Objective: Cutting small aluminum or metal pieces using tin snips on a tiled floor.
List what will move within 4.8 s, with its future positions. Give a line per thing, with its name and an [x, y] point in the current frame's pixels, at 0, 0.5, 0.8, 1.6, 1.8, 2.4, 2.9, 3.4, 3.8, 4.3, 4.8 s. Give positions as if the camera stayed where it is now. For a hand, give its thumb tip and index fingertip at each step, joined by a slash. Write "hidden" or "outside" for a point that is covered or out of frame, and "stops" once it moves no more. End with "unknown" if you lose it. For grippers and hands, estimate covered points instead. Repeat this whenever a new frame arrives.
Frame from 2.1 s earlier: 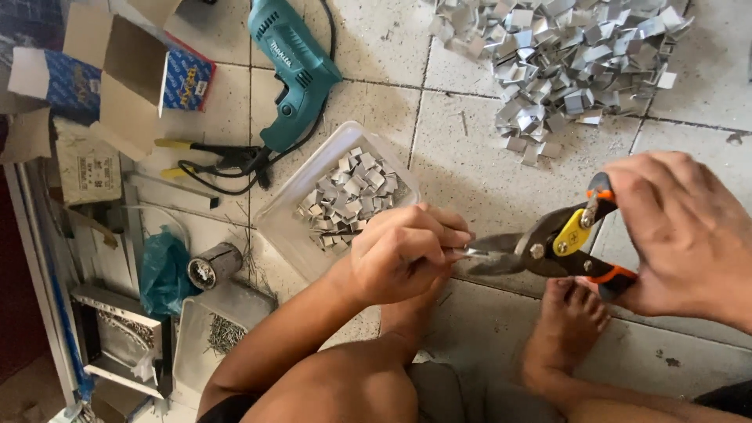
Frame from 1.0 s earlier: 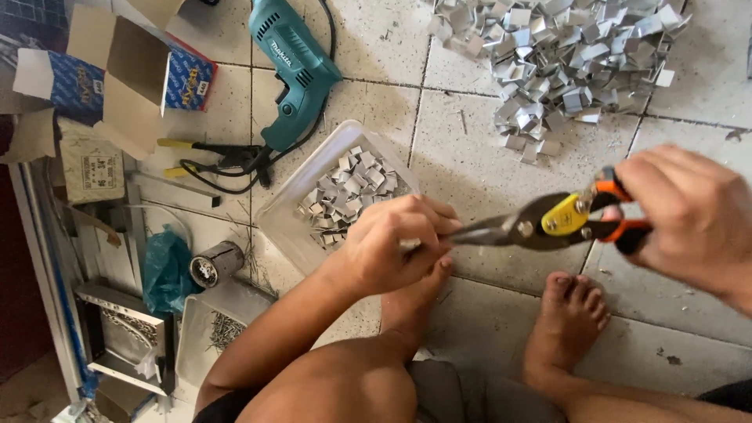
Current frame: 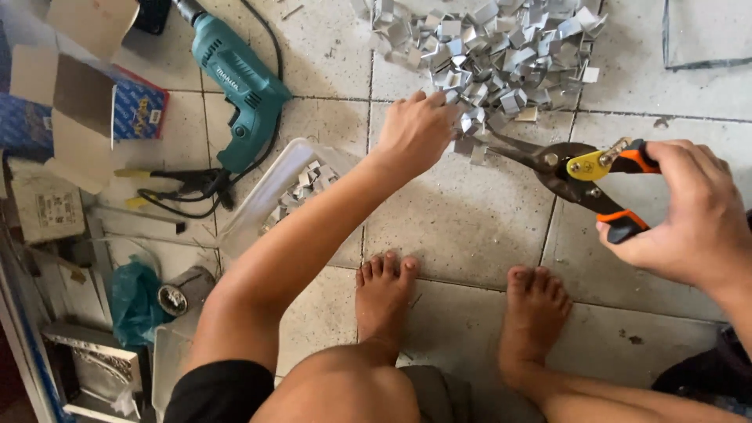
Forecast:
tin snips with orange and black handles: [584, 174] [568, 183] [535, 205] [519, 220] [513, 218] [511, 200] [559, 174] [573, 181] [538, 202] [532, 206] [529, 211]
small aluminum angle piece: hidden [439, 170] [431, 197] [407, 227] [406, 228] [410, 222] hidden hidden hidden hidden hidden
small aluminum angle piece: hidden hidden hidden hidden hidden hidden hidden [445, 136] [430, 191] [410, 222] [405, 243]
left hand: [450, 127]/[446, 116] [426, 169]/[421, 164] [425, 204]/[416, 196] [399, 234]/[387, 229] [398, 234]/[386, 228] [403, 229]/[392, 224] [368, 175]/[362, 167] [440, 146]/[429, 147] [420, 193]/[425, 182] [410, 226]/[387, 230] [401, 243]/[385, 241]
right hand: [616, 218]/[642, 153] [604, 225]/[623, 157] [575, 250]/[578, 169] [579, 221]/[580, 193] [568, 218]/[574, 196] [567, 192]/[566, 185] [582, 208]/[597, 168] [588, 219]/[607, 174] [562, 235]/[572, 173] [561, 238]/[570, 156] [547, 212]/[574, 174]

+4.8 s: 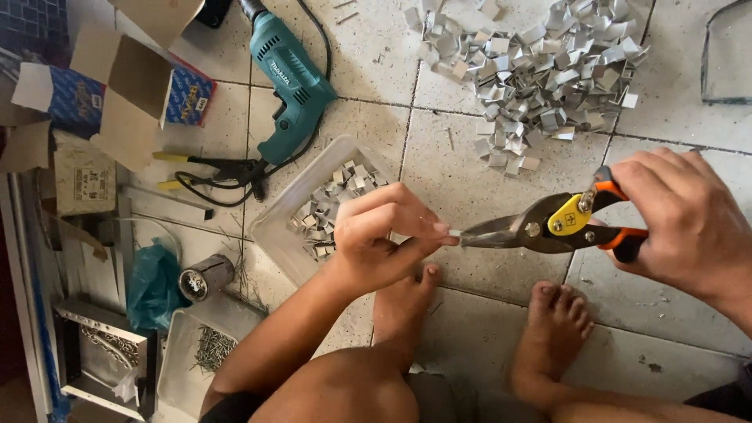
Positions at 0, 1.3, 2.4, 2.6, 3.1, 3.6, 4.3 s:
tin snips with orange and black handles: [566, 222] [658, 179] [645, 197] [627, 206] [563, 230] [564, 223] [597, 186]
small aluminum angle piece: hidden hidden [492, 128] [476, 169] [472, 226] [462, 231] hidden
left hand: [450, 237]/[437, 233] [359, 202]/[345, 194] [474, 140]/[474, 140] [469, 168]/[474, 162] [466, 224]/[467, 220] [452, 232]/[447, 229] [370, 202]/[371, 193]
right hand: [585, 224]/[616, 189] [648, 216]/[684, 158] [650, 238]/[698, 172] [637, 253]/[683, 179] [581, 250]/[597, 204] [606, 231]/[611, 168] [632, 217]/[655, 169]

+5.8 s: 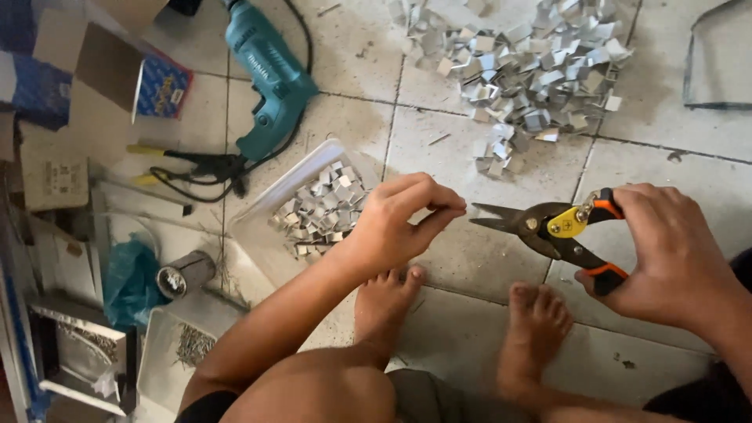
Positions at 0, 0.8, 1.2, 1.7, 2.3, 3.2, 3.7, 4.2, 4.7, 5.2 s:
tin snips with orange and black handles: [563, 230] [570, 222] [631, 192] [623, 204] [545, 228] [551, 212] [582, 205] [584, 215] [540, 236] [538, 234]
small aluminum angle piece: [459, 209] [454, 241] hidden hidden hidden hidden hidden hidden hidden hidden
small aluminum angle piece: hidden hidden hidden [470, 135] [444, 204] [385, 217] hidden hidden hidden hidden
small aluminum angle piece: hidden hidden hidden hidden hidden hidden [484, 164] [491, 164] [449, 222] [429, 241]
left hand: [453, 210]/[454, 208] [442, 244]/[435, 242] [402, 177]/[389, 165] [467, 150]/[471, 135] [447, 213]/[439, 201] [388, 221]/[380, 213] [485, 161]/[478, 145] [476, 176]/[478, 162] [447, 230]/[435, 220] [430, 250]/[417, 240]
right hand: [590, 279]/[610, 203] [619, 221]/[640, 214] [657, 229]/[687, 193] [657, 249]/[691, 197] [559, 280]/[579, 206] [580, 245]/[590, 203] [599, 252]/[631, 215] [594, 263]/[627, 216] [561, 285]/[583, 193] [545, 245]/[591, 211]

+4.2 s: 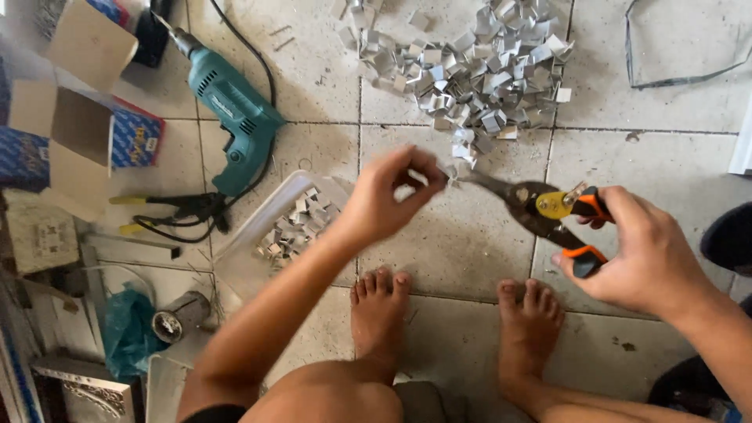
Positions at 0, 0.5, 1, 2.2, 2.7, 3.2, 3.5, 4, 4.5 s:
tin snips with orange and black handles: [550, 213] [510, 239] [507, 237] [527, 214] [539, 209] [517, 231] [515, 240] [510, 233] [495, 206]
small aluminum angle piece: [449, 176] [408, 240] [390, 260] hidden hidden hidden hidden hidden hidden
small aluminum angle piece: hidden hidden hidden hidden [422, 121] [420, 245] [404, 273] [407, 269] hidden
left hand: [438, 189]/[436, 176] [408, 248]/[394, 239] [393, 269]/[379, 261] [393, 74]/[395, 70] [424, 121]/[413, 122] [416, 246]/[419, 239] [409, 268]/[413, 263] [409, 262]/[408, 261] [312, 244]/[314, 246]
right hand: [567, 258]/[589, 210] [537, 284]/[543, 193] [514, 247]/[553, 210] [570, 245]/[571, 178] [567, 233]/[581, 171] [540, 270]/[546, 184] [546, 231]/[559, 203] [542, 234]/[533, 178] [570, 221]/[554, 182]

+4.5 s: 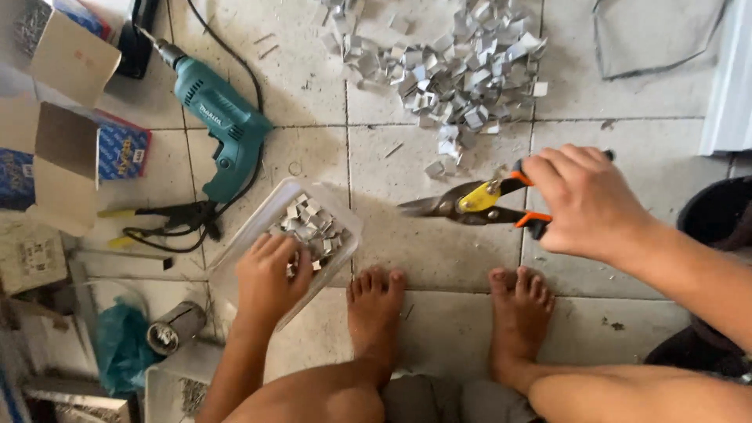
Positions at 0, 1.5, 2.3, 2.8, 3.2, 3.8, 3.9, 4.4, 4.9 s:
tin snips with orange and black handles: [478, 202] [508, 191] [496, 214] [504, 198] [494, 231] [501, 198] [524, 189] [521, 197] [521, 198]
small aluminum angle piece: hidden [385, 202] [379, 244] [368, 225] [389, 248] [366, 245] [331, 240] hidden hidden
small aluminum angle piece: hidden hidden hidden hidden hidden hidden hidden [393, 100] [390, 129]
left hand: [300, 251]/[302, 253] [394, 215]/[393, 188] [368, 236]/[361, 227] [371, 231]/[372, 213] [391, 252]/[383, 245] [362, 251]/[359, 244] [331, 246]/[332, 232] [404, 103]/[376, 93] [381, 132]/[378, 109]
right hand: [550, 212]/[532, 175] [549, 217]/[557, 144] [526, 212]/[540, 189] [543, 217]/[556, 163] [530, 260]/[520, 184] [541, 181]/[568, 192] [568, 194]/[575, 173] [579, 224]/[578, 170] [579, 227]/[576, 172]

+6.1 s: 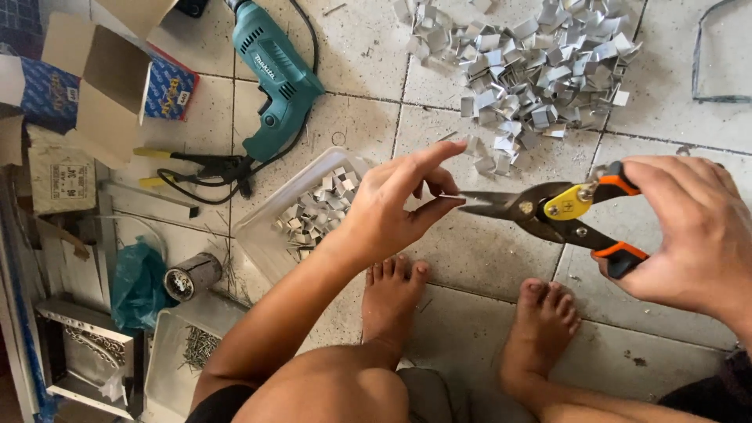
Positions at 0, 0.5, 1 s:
small aluminum angle piece: [452, 197] [457, 216] [462, 223]
left hand: [456, 201]/[457, 143] [454, 210]/[477, 168] [457, 220]/[470, 173]
right hand: [614, 255]/[621, 173] [587, 234]/[624, 198] [596, 238]/[615, 177]

